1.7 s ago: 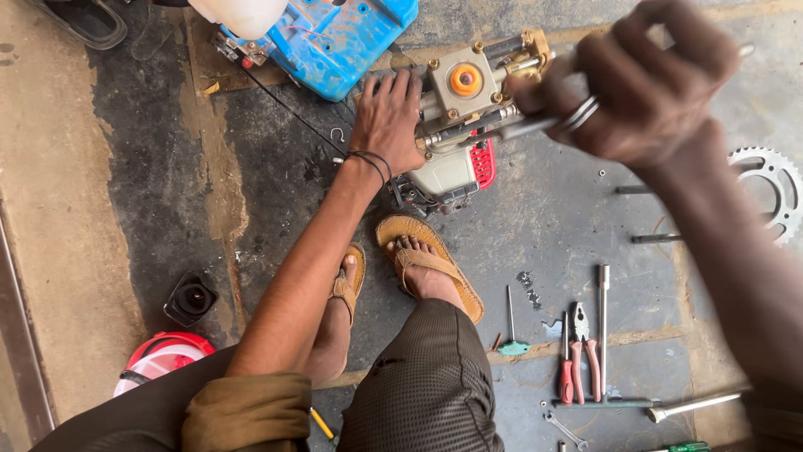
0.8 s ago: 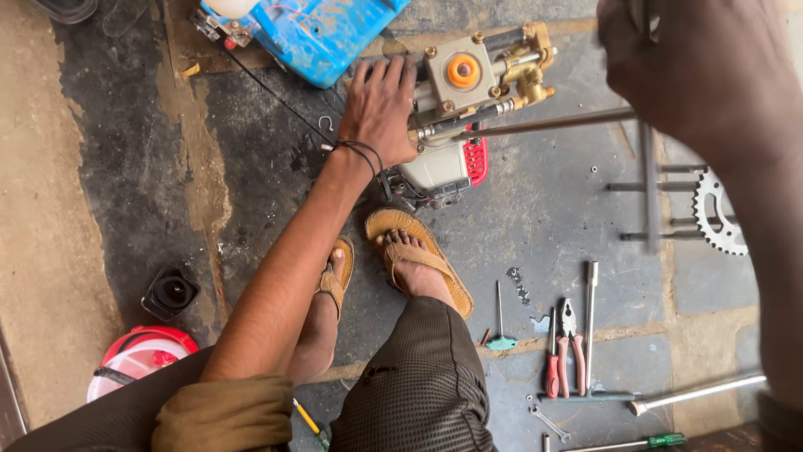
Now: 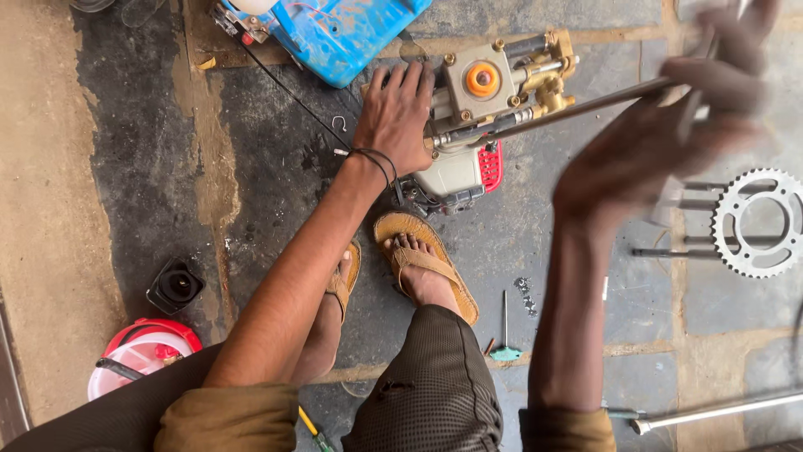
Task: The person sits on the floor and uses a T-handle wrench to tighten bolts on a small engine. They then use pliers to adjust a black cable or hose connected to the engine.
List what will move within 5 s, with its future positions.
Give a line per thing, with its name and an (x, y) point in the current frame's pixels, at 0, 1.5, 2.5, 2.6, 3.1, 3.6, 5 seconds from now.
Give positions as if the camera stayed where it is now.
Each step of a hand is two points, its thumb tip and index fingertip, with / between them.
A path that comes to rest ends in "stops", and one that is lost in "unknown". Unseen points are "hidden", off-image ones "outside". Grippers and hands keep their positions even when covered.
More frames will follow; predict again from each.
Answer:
metal T-handle wrench: (621, 97) (629, 112) (630, 97) (651, 82) (622, 126) (643, 78) (616, 121)
right hand: (734, 123)/(670, 82) (752, 69)/(698, 103) (708, 100)/(658, 87) outside/(710, 98) (648, 41)/(658, 64) (782, 103)/(801, 23) (715, 63)/(636, 140)

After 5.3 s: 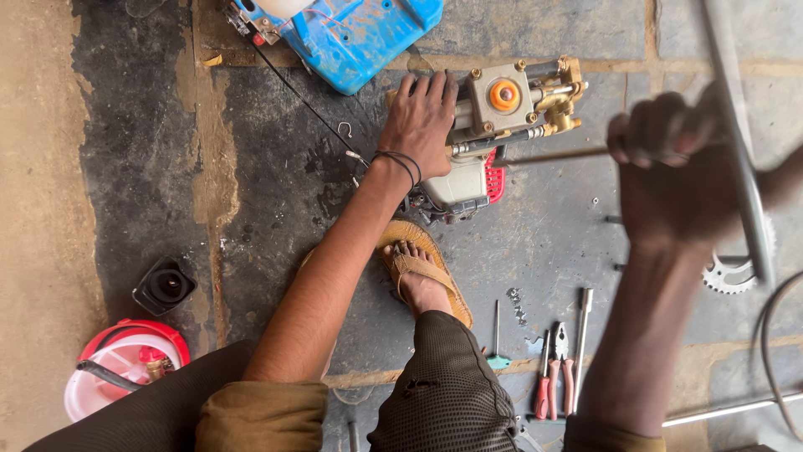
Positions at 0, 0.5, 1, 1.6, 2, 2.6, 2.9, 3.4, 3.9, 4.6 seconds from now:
metal T-handle wrench: (646, 148) (578, 182) (563, 157) (541, 134) (540, 121) (536, 112) (529, 79) (539, 74) (540, 156) (537, 131)
left hand: (436, 156)/(447, 76) (426, 164)/(448, 77) (430, 163)/(449, 79) (436, 157)/(451, 75) (439, 151)/(446, 71) (436, 154)/(452, 86) (436, 152)/(448, 87) (436, 149)/(445, 89) (424, 155)/(445, 99) (431, 158)/(466, 81)
right hand: outside/(693, 168) (614, 194)/(614, 205) (580, 159)/(580, 180) (552, 112)/(558, 89) (558, 108)/(575, 85) (548, 78)/(543, 69) (532, 67)/(534, 42) (539, 63)/(538, 22) (545, 114)/(555, 153) (481, 175)/(484, 160)

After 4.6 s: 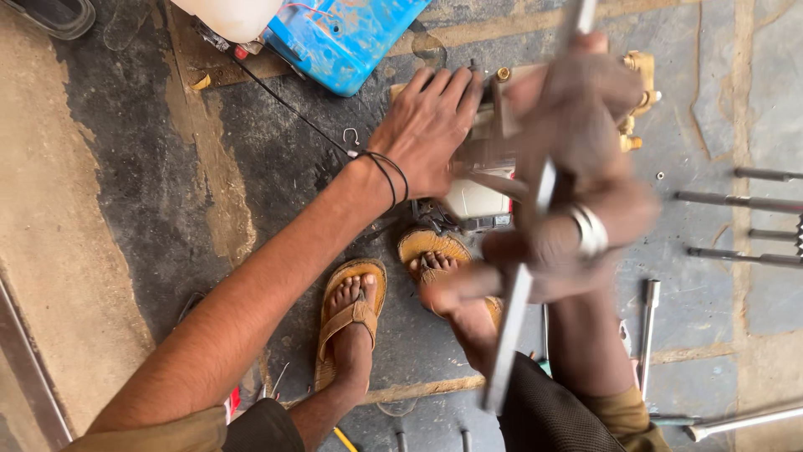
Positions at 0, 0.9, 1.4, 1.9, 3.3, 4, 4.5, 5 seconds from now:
metal T-handle wrench: (533, 195) (531, 200) (554, 222) (540, 162) (555, 200) (531, 179) (486, 132) (469, 127)
left hand: (440, 163)/(471, 70) (444, 161)/(478, 73) (448, 160)/(476, 79) (444, 162)/(474, 76) (428, 158)/(446, 78) (438, 159)/(453, 70) (465, 118)/(459, 49) (419, 96)/(417, 81)
right hand: (459, 261)/(465, 234) (485, 143)/(502, 133) (593, 163)/(621, 172) (535, 140)/(519, 102) (616, 241)/(492, 147) (514, 128)/(549, 108) (430, 86)/(339, 40) (355, 172)/(405, 156)

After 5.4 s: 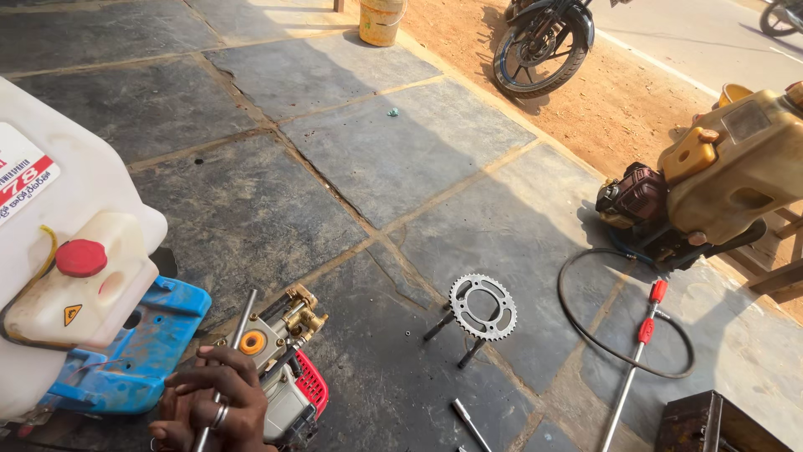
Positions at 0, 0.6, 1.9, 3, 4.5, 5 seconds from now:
metal T-handle wrench: (226, 370) (233, 372) (205, 382) (259, 364) (202, 380) (250, 337)
left hand: (174, 384)/(190, 358) (257, 391)/(235, 341) (254, 379)/(233, 335) (253, 386)/(229, 328) (260, 380)/(231, 328) (259, 373)/(236, 320)
right hand: (138, 432)/(184, 413) (260, 332)/(256, 336) (120, 392)/(182, 376) (219, 342)/(264, 384) (164, 406)/(157, 344) (274, 363)/(254, 358)

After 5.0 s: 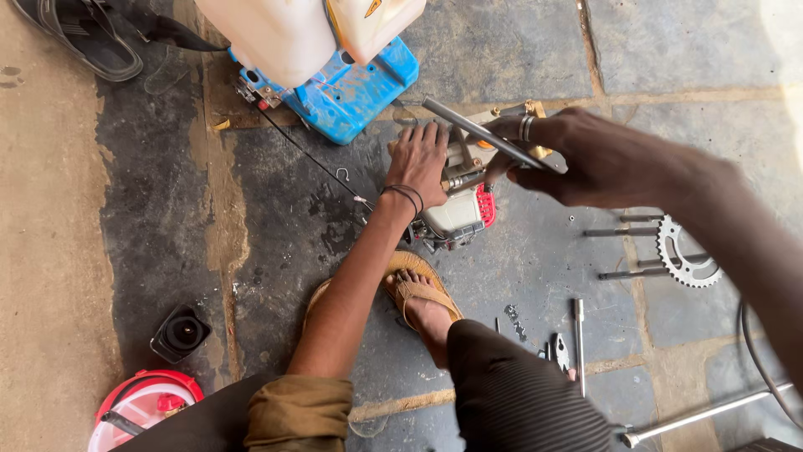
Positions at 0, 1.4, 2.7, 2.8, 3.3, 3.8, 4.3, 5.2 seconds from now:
metal T-handle wrench: (504, 151) (505, 163) (517, 162) (515, 166) (512, 170) (517, 160) (510, 169) (530, 157)
left hand: (433, 194)/(439, 135) (438, 189)/(445, 127) (440, 184)/(446, 123) (439, 186)/(445, 123) (444, 180)/(447, 124) (440, 181)/(446, 122) (441, 184)/(444, 133) (441, 183)/(448, 121)
right hand: (517, 187)/(491, 173) (539, 161)/(478, 162) (504, 174)/(529, 162) (493, 177)/(498, 122) (570, 181)/(481, 178) (489, 191)/(520, 148) (546, 171)/(472, 140) (540, 182)/(508, 120)

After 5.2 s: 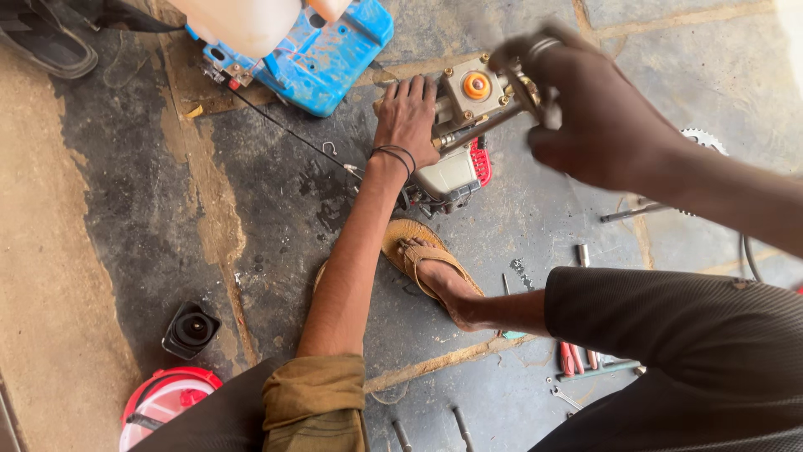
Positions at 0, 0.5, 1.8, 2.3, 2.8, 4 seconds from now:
metal T-handle wrench: (517, 103) (524, 115) (529, 108) (507, 125) (521, 106) (504, 95)
right hand: (529, 130)/(490, 64) (519, 161)/(516, 121) (529, 156)/(555, 24) (558, 116)/(495, 119) (489, 124)/(528, 75) (537, 69)/(483, 79)

